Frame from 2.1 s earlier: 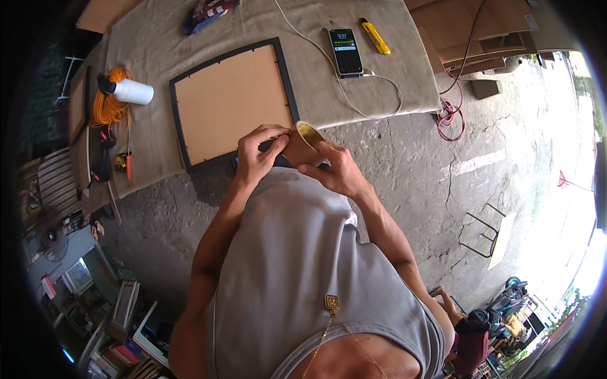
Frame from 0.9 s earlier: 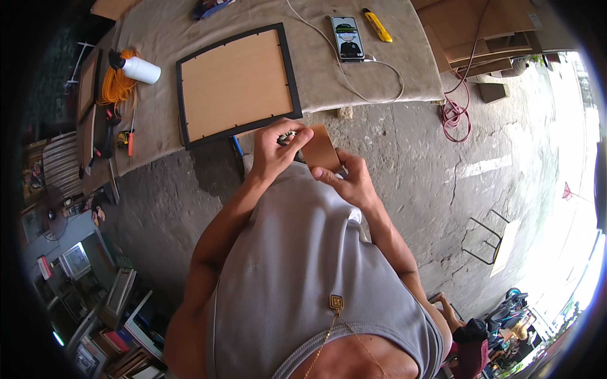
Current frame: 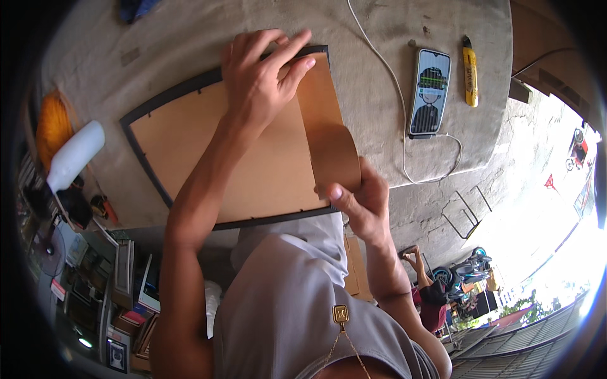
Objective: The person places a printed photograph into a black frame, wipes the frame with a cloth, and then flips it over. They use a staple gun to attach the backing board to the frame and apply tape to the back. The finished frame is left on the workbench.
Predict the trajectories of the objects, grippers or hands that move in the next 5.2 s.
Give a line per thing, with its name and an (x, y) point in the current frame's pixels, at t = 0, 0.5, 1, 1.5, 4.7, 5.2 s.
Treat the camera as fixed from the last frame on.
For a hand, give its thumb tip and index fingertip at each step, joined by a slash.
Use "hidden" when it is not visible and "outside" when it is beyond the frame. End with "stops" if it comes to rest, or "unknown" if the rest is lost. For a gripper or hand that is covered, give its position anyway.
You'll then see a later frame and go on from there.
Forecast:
roll of brown tape: (336, 161) (331, 157) (330, 153) (327, 151) (325, 225) (322, 220)
right hand: (325, 189)/(327, 174) (322, 222)/(325, 190) (318, 230)/(321, 186) (312, 224)/(318, 181) (312, 232)/(311, 228) (324, 209)/(311, 218)

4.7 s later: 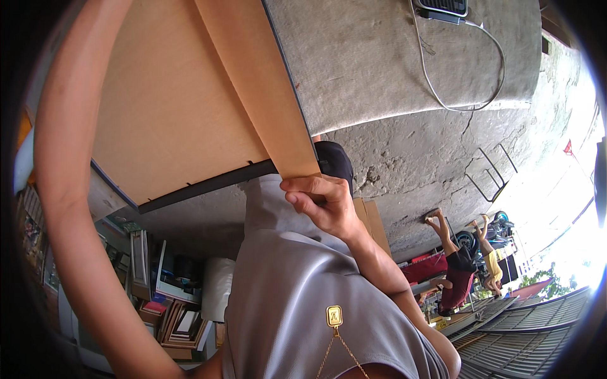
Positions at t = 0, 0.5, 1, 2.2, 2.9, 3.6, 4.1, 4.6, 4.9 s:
roll of brown tape: (308, 187) (300, 179) (292, 169) hidden hidden hidden hidden (244, 207) (286, 179)
right hand: (288, 199)/(287, 192) (301, 160)/(288, 178) (305, 156)/(288, 173) outside outside outside (322, 77)/(294, 71) (363, 96)/(343, 86) unknown

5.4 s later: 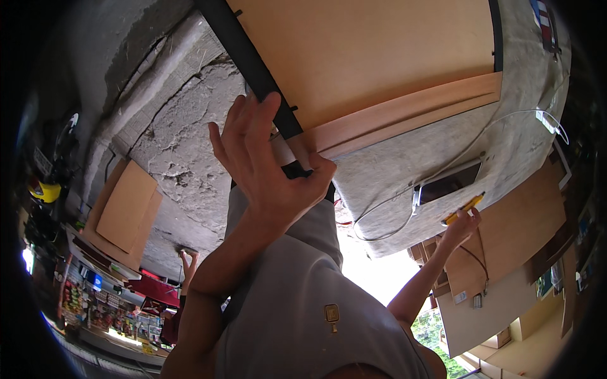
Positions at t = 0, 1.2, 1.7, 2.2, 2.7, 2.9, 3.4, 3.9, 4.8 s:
roll of brown tape: (280, 147) (264, 133) (268, 139) (255, 147) (258, 146) (258, 146) (258, 146) (244, 161) (233, 153)
yellow utility knife: (464, 209) (396, 181) (334, 189) (327, 186) (329, 191) (333, 194) (343, 209) (348, 174) (354, 198)
left hand: (311, 150)/(269, 95) (299, 136)/(252, 90) (285, 166)/(280, 109) (280, 169)/(283, 107) (279, 175)/(283, 110) (280, 175)/(284, 110) (277, 173)/(284, 110) (262, 185)/(290, 131) (255, 178)/(293, 143)
right hand: (461, 210)/(474, 208) (381, 194)/(410, 162) (322, 193)/(332, 169) (319, 184)/(325, 162) (321, 187)/(326, 167) (324, 191)/(330, 174) (330, 210)/(339, 193) (333, 176)/(343, 157) (340, 195)/(350, 178)

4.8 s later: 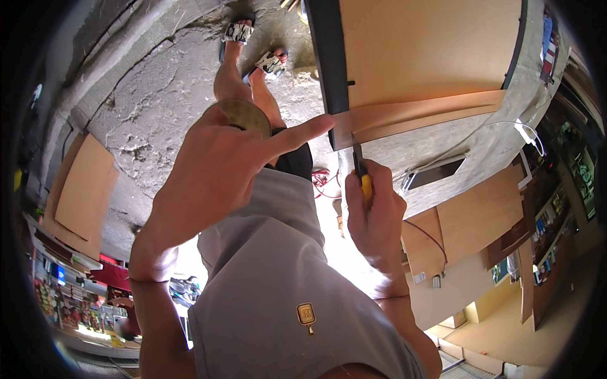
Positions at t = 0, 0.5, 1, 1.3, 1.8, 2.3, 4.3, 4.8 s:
roll of brown tape: (241, 125) outside hidden hidden hidden hidden hidden hidden
yellow utility knife: (365, 183) (495, 118) (486, 114) (479, 118) (506, 121) (502, 75) stops
dark blue cloth: (547, 33) (547, 33) (547, 33) (547, 33) (547, 33) (547, 33) hidden (450, 145)
right hand: (350, 179)/(361, 163) (496, 113)/(496, 107) (493, 111)/(493, 109) (487, 118)/(488, 118) (509, 131)/(527, 109) (498, 104)/(506, 105) unknown

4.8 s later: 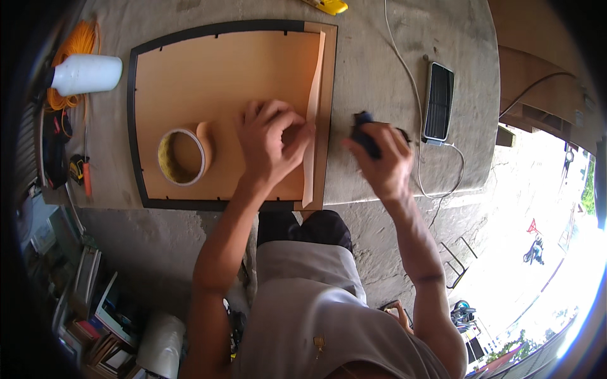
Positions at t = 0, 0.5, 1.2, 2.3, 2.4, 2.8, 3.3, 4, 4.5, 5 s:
dark blue cloth: (377, 138) (362, 151) (357, 114) (365, 98) (362, 119) (358, 180) (351, 176) (358, 131) (355, 67) (345, 160)
left hand: (309, 125)/(298, 126) (307, 123)/(299, 124) (297, 115)/(294, 122) (294, 104)/(288, 114) (292, 102)/(286, 113) (295, 100)/(282, 116) (294, 103)/(285, 114) (297, 107)/(287, 114) (297, 103)/(288, 112) (292, 107)/(287, 114)
right hand: (348, 140)/(364, 127) (324, 149)/(322, 138) (325, 96)/(322, 91) (319, 85)/(323, 82) (319, 111)/(322, 108) (321, 188)/(322, 180) (317, 178)/(318, 178) (324, 128)/(321, 125) (323, 61)/(318, 59) (316, 158)/(311, 153)

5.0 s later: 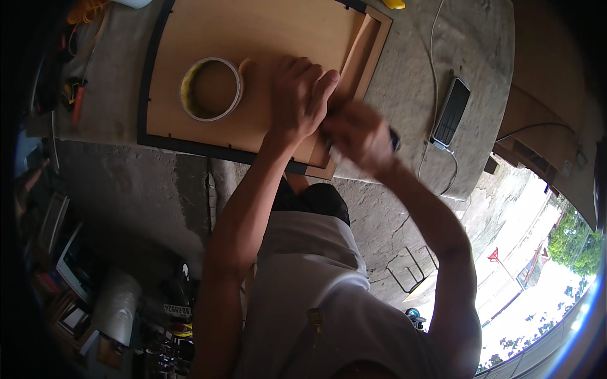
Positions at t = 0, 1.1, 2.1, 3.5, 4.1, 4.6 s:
roll of brown tape: (211, 89) (211, 89) (211, 89) (211, 89) (258, 98) (170, 211)
dark blue cloth: (365, 138) (386, 76) (357, 166) (382, 169) (377, 126) (377, 126)
black picture frame with brown backing: (260, 76) (260, 76) (259, 64) (295, 71) (291, 67) (291, 67)
left hand: (337, 74)/(325, 80) (331, 70)/(320, 80) (169, 85)/(154, 80) (217, 36)/(205, 29) (255, 91)/(267, 73) (211, 126)/(225, 120)
right hand: (337, 129)/(334, 123) (357, 50)/(353, 48) (335, 122)/(350, 120) (391, 128)/(405, 126) (285, 113)/(294, 113) (193, 207)/(197, 191)

